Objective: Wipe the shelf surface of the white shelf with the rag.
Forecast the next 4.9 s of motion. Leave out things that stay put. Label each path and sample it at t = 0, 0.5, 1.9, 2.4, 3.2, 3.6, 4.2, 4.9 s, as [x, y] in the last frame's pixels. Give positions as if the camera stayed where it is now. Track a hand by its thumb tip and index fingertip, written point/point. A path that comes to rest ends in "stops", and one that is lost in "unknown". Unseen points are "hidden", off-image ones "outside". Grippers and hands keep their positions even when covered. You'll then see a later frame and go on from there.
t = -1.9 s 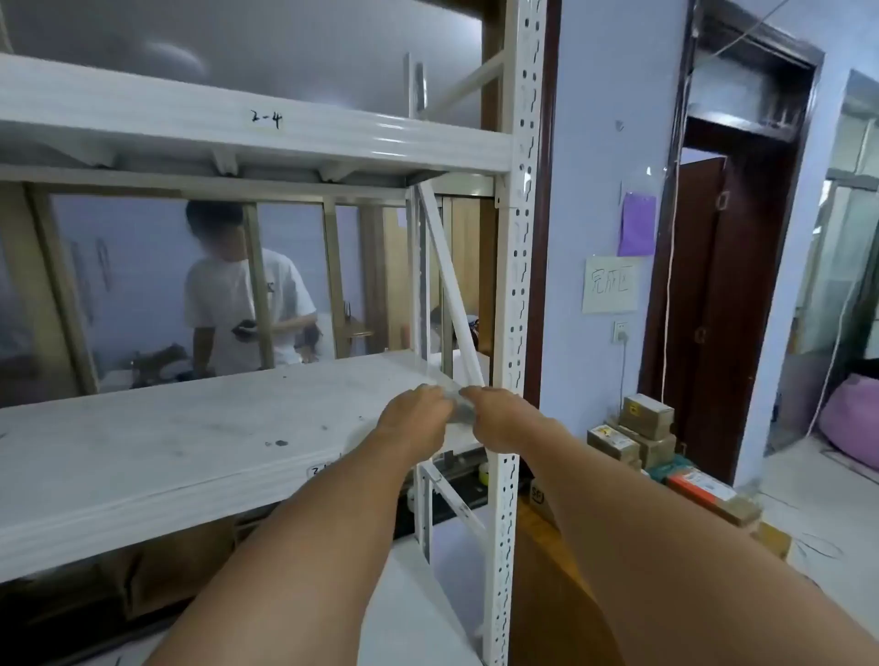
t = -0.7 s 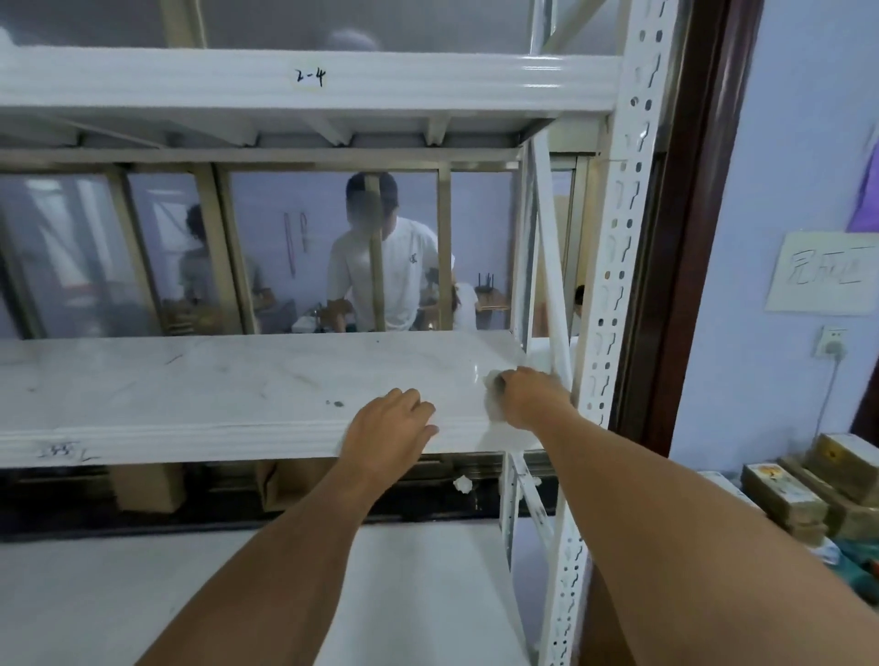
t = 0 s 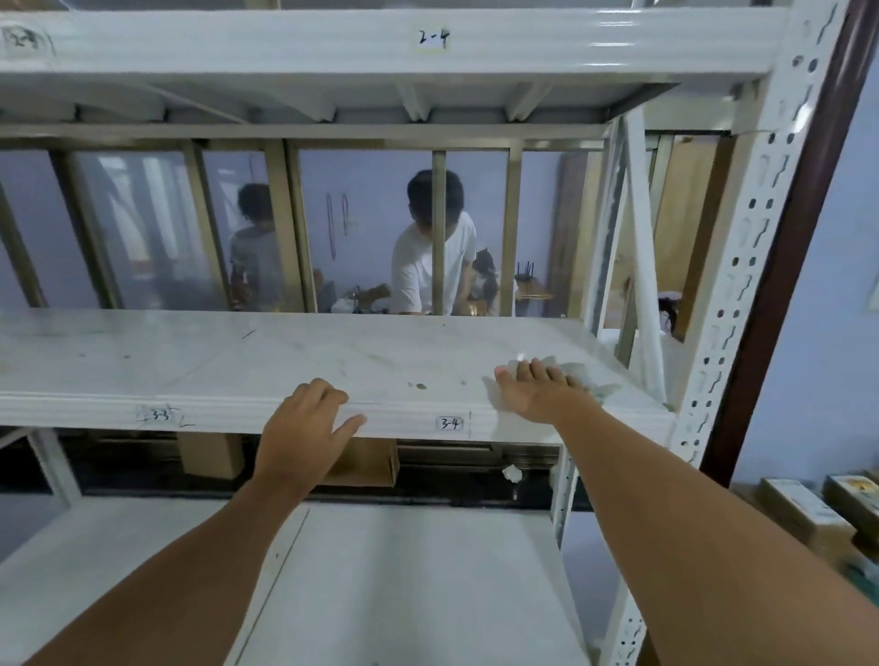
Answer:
grey-green rag: [566, 376] [421, 374] [172, 359] [87, 364] outside outside outside hidden
left hand: [360, 413]/[341, 406] [202, 414]/[199, 402] outside outside outside outside outside outside
right hand: [504, 369]/[528, 358] [354, 367]/[391, 354] [91, 358]/[159, 343] [6, 362]/[82, 347] outside outside outside outside

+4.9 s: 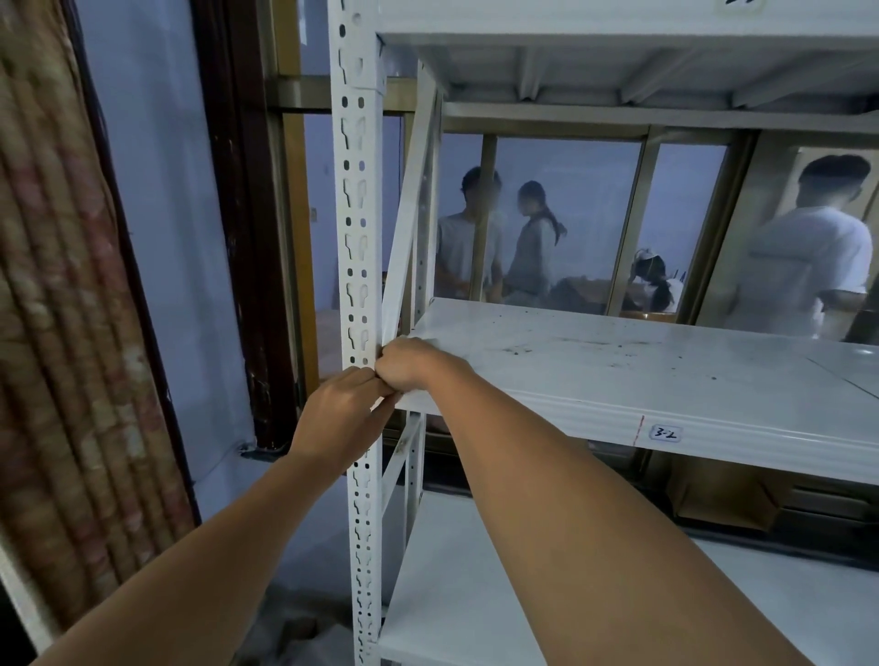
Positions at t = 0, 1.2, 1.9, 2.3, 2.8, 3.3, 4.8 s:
grey-green rag: hidden [420, 451] [611, 392] outside outside outside outside
left hand: [390, 399]/[394, 392] [392, 401]/[375, 415] [594, 356]/[603, 338] outside outside outside outside
right hand: [386, 367]/[386, 378] [414, 410]/[392, 422] [616, 356]/[598, 352] outside outside outside outside

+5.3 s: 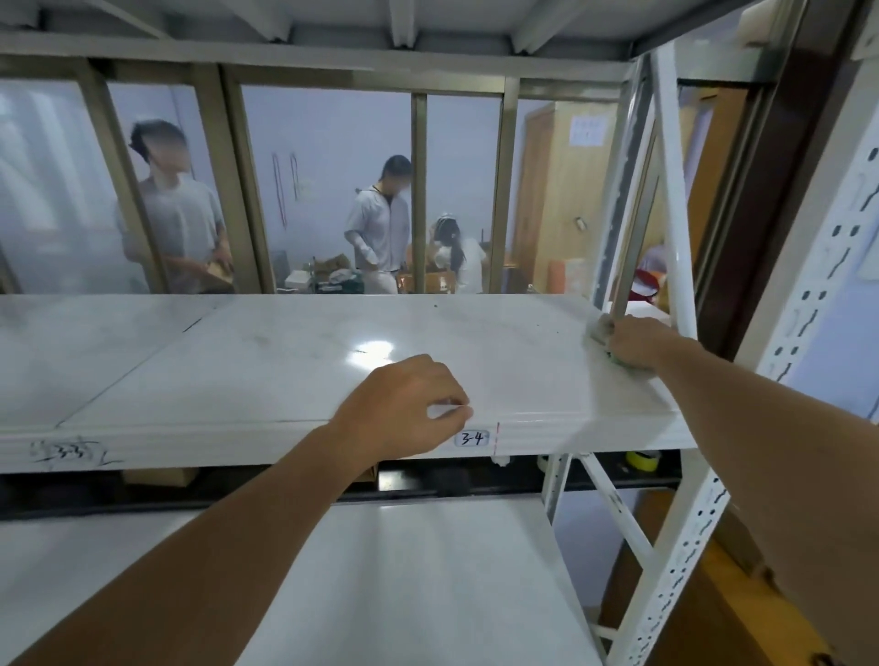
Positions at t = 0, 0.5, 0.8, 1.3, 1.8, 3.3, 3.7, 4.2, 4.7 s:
grey-green rag: [604, 336] [529, 337] [449, 340] [314, 346] [176, 349] outside outside outside outside
left hand: [468, 405]/[466, 405] [440, 413]/[432, 406] [331, 416]/[324, 404] [149, 439]/[144, 431] outside outside outside outside outside
right hand: [618, 340]/[616, 335] [538, 333]/[535, 332] [456, 332]/[472, 323] [312, 342]/[337, 319] [172, 348]/[205, 322] outside outside outside outside

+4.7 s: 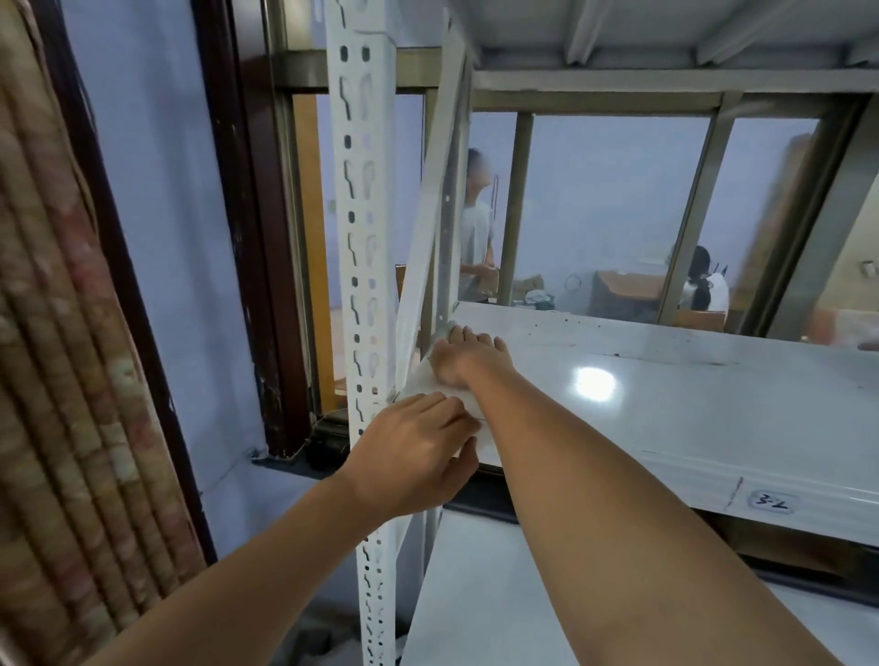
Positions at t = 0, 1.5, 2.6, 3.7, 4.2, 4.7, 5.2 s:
grey-green rag: [439, 343] [428, 328] [496, 307] outside outside outside outside
left hand: [468, 432]/[469, 433] [468, 423]/[451, 441] [542, 418]/[522, 437] outside outside outside outside
right hand: [449, 337]/[462, 324] [436, 311]/[440, 310] [513, 284]/[508, 293] outside outside outside outside

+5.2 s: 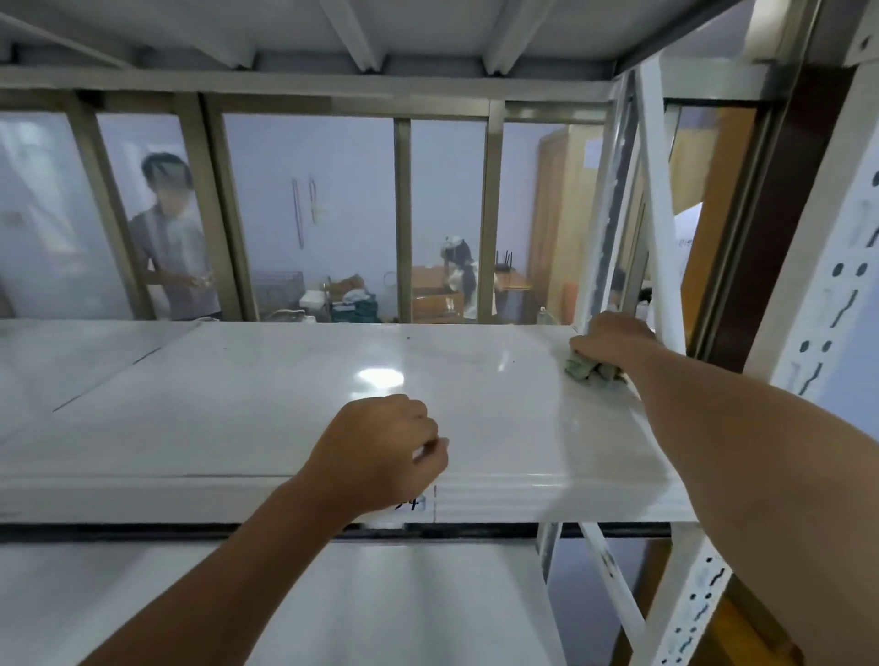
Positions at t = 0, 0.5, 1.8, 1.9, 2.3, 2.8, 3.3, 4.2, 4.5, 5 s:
grey-green rag: [589, 365] [536, 350] [301, 370] [282, 371] [194, 376] [143, 369] [82, 367] outside outside outside
left hand: [435, 427]/[405, 454] [429, 429]/[397, 458] [223, 425]/[184, 455] [197, 427]/[152, 455] [36, 432]/outside outside outside outside outside outside
right hand: [581, 342]/[599, 346] [538, 336]/[549, 323] [283, 333]/[311, 325] [266, 333]/[296, 325] [166, 332]/[212, 327] [107, 324]/[167, 322] [35, 325]/[105, 320] outside outside outside

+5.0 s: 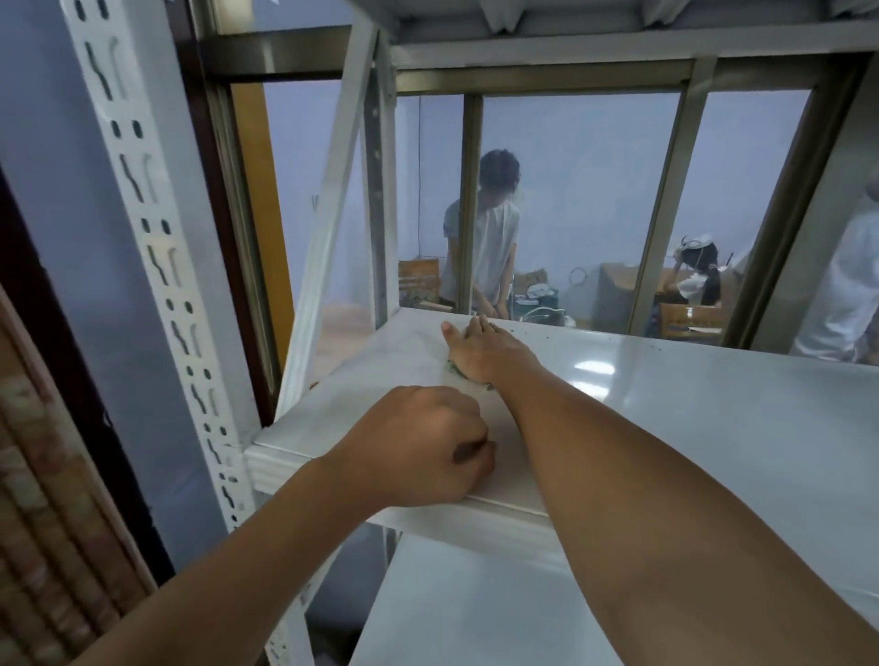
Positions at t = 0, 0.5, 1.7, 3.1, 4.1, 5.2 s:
grey-green rag: [457, 368] [382, 359] [353, 362] [370, 292] outside outside
left hand: [489, 438]/[456, 460] [393, 428]/[376, 448] [368, 429]/[352, 450] [458, 461]/[429, 478] unknown
right hand: [447, 324]/[479, 316] [367, 315]/[400, 307] [348, 331]/[366, 308] [415, 238]/[416, 250] unknown

